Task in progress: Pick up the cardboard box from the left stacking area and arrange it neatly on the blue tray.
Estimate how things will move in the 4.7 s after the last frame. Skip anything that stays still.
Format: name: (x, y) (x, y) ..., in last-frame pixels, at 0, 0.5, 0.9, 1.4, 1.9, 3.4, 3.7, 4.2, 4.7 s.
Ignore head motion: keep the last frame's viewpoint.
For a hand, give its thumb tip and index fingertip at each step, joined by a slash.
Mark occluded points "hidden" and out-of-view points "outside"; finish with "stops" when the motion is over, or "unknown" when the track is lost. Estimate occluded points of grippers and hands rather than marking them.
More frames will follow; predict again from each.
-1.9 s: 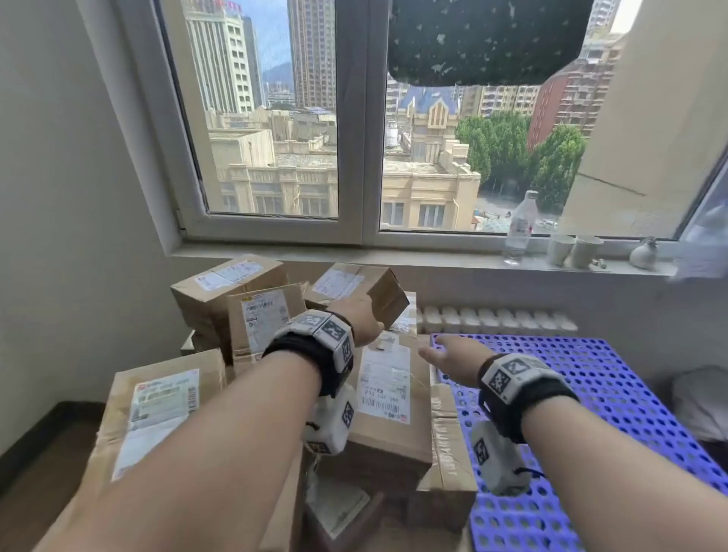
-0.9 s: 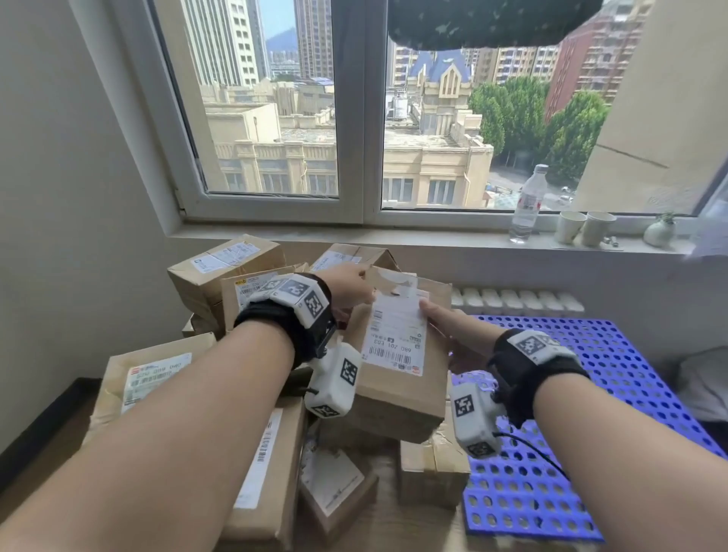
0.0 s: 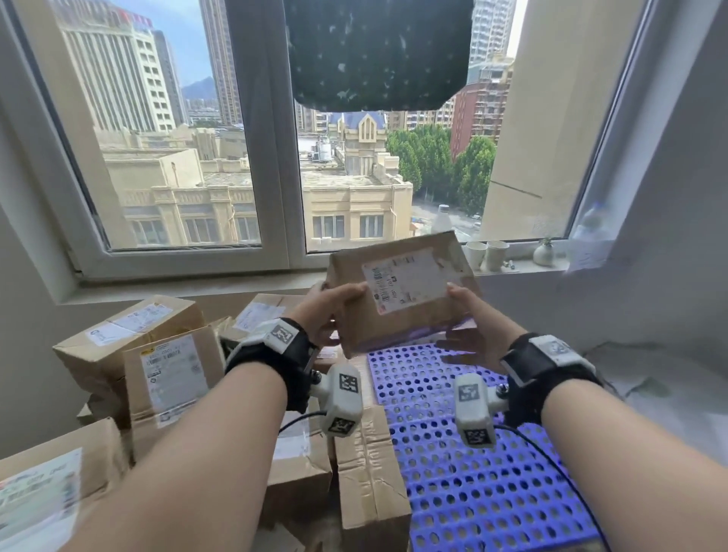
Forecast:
cardboard box with torn white label: (404, 291) (391, 369) (418, 349) (448, 338) (419, 366) (416, 375) (420, 369) (413, 386) (413, 386)
left hand: (366, 290)/(353, 293) (367, 343)/(382, 285) (385, 302)/(356, 274) (419, 326)/(422, 328) (394, 353)/(398, 357) (393, 358)/(388, 366) (395, 347)/(389, 352) (362, 329)/(370, 332) (266, 295)/(257, 293)
right hand: (440, 287)/(444, 314) (407, 367)/(414, 317) (431, 343)/(451, 325) (463, 315)/(456, 339) (429, 346)/(423, 361) (432, 345)/(433, 360) (432, 328)/(435, 337) (396, 313)/(395, 324) (327, 289)/(332, 306)

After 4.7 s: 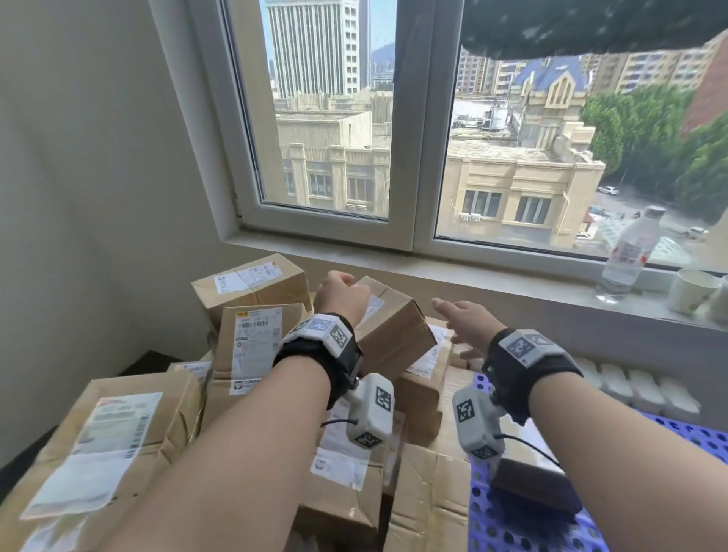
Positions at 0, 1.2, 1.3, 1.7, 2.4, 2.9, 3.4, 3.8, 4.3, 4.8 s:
creased cardboard box with white label: (389, 327) (379, 314) (388, 310) (426, 317) (591, 382) (727, 459) (672, 458) (633, 460) (625, 460) (624, 457)
left hand: (361, 287)/(354, 281) (357, 305)/(331, 299) (363, 302)/(345, 303) (409, 299)/(400, 326) (568, 375)/(543, 381) (698, 459)/(688, 463) (620, 411)/(591, 390) (562, 410)/(548, 380) (574, 418)/(547, 382) (572, 414)/(546, 385)
right hand: (433, 298)/(436, 318) (416, 283)/(427, 313) (426, 282)/(433, 312) (474, 307)/(472, 333) (694, 387)/(648, 403) outside (727, 453)/(704, 461) (668, 445)/(659, 462) (647, 457)/(645, 466) (651, 456)/(656, 451)

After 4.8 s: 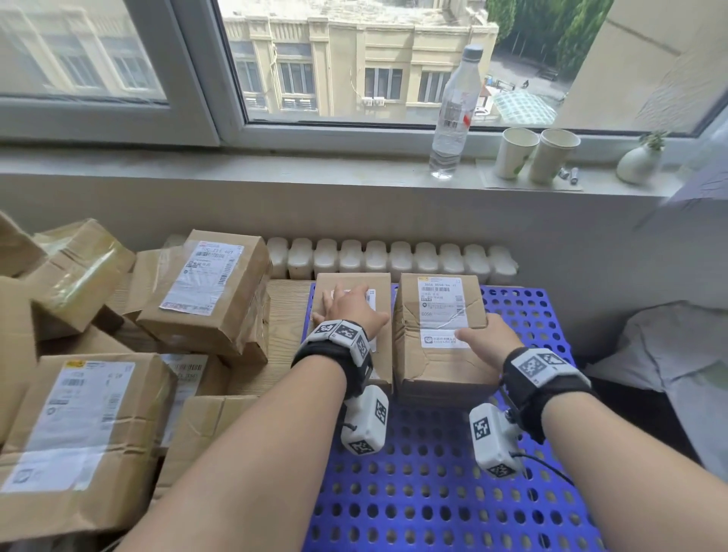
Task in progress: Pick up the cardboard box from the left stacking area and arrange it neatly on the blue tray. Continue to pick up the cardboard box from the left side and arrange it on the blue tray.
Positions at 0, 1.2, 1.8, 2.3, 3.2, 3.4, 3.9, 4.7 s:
creased cardboard box with white label: (445, 335) (436, 322) stops
cardboard box with yellow-marked label: (15, 347) (15, 347) (15, 347) (40, 326) (82, 310) (80, 301) (63, 268) (280, 329)
left hand: (385, 313)/(366, 286) (250, 401)/(261, 371) outside outside outside outside outside (40, 452)/(51, 330)
right hand: (455, 334)/(465, 326) (341, 389)/(343, 378) (43, 406)/(80, 392) outside outside outside outside (136, 393)/(195, 363)

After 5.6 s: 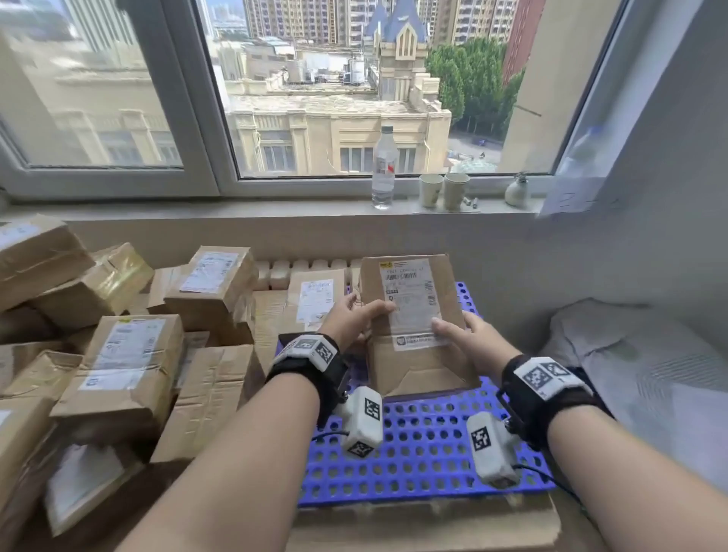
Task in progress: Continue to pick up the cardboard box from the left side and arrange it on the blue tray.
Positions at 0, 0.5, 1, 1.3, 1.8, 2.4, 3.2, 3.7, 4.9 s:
cardboard box with yellow-marked label: (417, 326) (438, 294) (453, 282) (456, 291) (448, 314) (444, 306) stops
left hand: (397, 302)/(370, 294) (415, 273)/(409, 286) (394, 282)/(384, 271) (391, 307)/(381, 280) (389, 307)/(378, 280) (389, 307)/(379, 280) (375, 310)/(373, 287) (317, 335)/(312, 311) outside
right hand: (428, 318)/(436, 317) (452, 291)/(452, 295) (469, 278)/(465, 284) (469, 286)/(472, 287) (456, 310)/(460, 300) (453, 299)/(463, 287) (421, 310)/(418, 293) (354, 336)/(351, 317) outside

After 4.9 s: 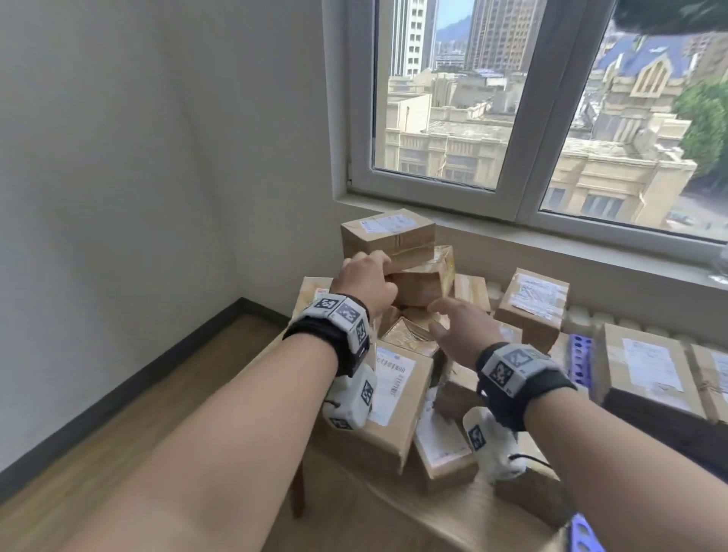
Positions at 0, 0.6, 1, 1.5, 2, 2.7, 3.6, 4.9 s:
taped cardboard box with greenish label: (315, 302) (343, 338) (349, 340) (352, 340) (351, 339) (423, 336) outside (661, 471)
left hand: (385, 282)/(387, 259) (328, 285)/(308, 265) (316, 306)/(307, 304) (320, 320)/(310, 335) (322, 314)/(313, 329) (379, 324)/(387, 322) (690, 425)/(677, 423) unknown
right hand: (429, 317)/(426, 307) (372, 300)/(384, 303) (356, 307)/(371, 323) (362, 309)/(363, 328) (360, 307)/(361, 328) (455, 322)/(447, 331) outside (701, 476)/(684, 477)

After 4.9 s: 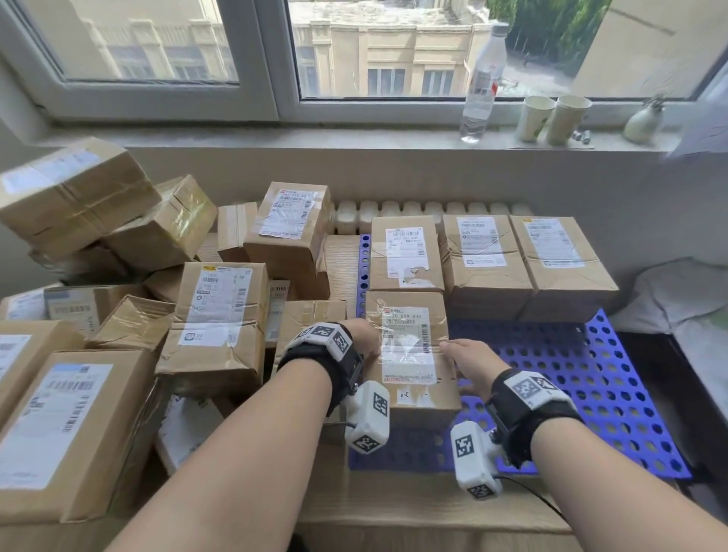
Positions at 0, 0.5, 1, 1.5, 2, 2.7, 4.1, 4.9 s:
cardboard box with taped sides and white label: (74, 196) (74, 196) (74, 196) (74, 196) (74, 196) (74, 195) (120, 188) (355, 235)
right hand: (441, 345)/(434, 347) (441, 339)/(435, 345) (431, 300)/(427, 300) (329, 267)/(323, 270) (161, 234)/(162, 238) (35, 188)/(83, 201) (100, 205)/(133, 213) (372, 261)/(381, 269)

